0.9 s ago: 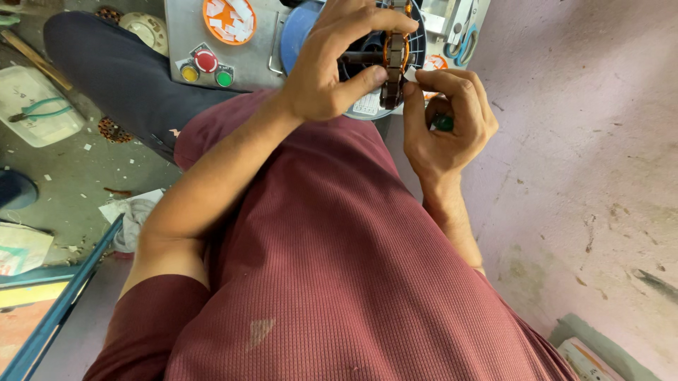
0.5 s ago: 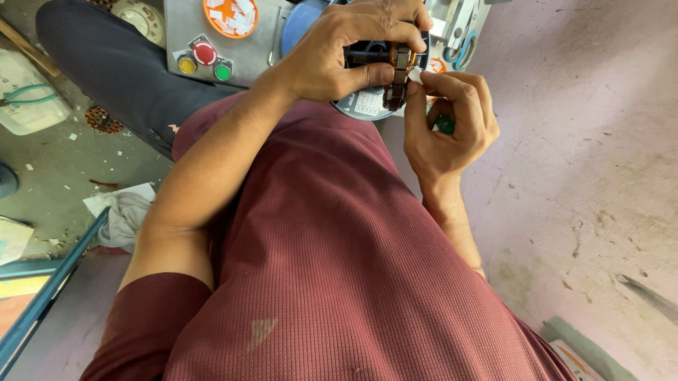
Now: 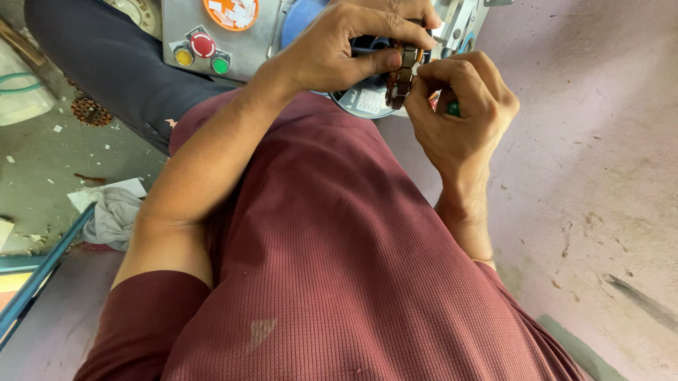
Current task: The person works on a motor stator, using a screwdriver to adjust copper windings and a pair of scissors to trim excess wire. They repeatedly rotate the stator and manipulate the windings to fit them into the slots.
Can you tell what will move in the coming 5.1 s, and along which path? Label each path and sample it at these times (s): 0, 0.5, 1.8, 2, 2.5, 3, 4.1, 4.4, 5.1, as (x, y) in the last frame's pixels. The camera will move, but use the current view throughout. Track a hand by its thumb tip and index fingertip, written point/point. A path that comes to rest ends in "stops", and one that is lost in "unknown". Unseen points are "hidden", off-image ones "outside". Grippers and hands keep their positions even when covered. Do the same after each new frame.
motor stator with copper windings: (405, 66) (407, 66) (406, 71) (412, 63) (409, 72) (409, 73) (423, 73) (429, 66) (428, 67)
green-handled screwdriver: (453, 108) (480, 68) (493, 85) (487, 120) (449, 139) (485, 98) (500, 106) (438, 99) (437, 100)
left hand: (405, 66)/(428, 42) (404, 85)/(433, 39) (410, 114)/(439, 48) (404, 110)/(436, 34) (405, 86)/(420, 55) (403, 86)/(425, 55) (406, 78)/(438, 32) (407, 64)/(432, 12) (407, 62)/(429, 23)
right hand: (421, 72)/(425, 72) (424, 73)/(432, 64) (513, 84)/(528, 75) (466, 108)/(544, 116) (434, 119)/(480, 160) (462, 83)/(530, 102) (507, 78)/(508, 62) (428, 94)/(436, 88) (434, 98)/(439, 90)

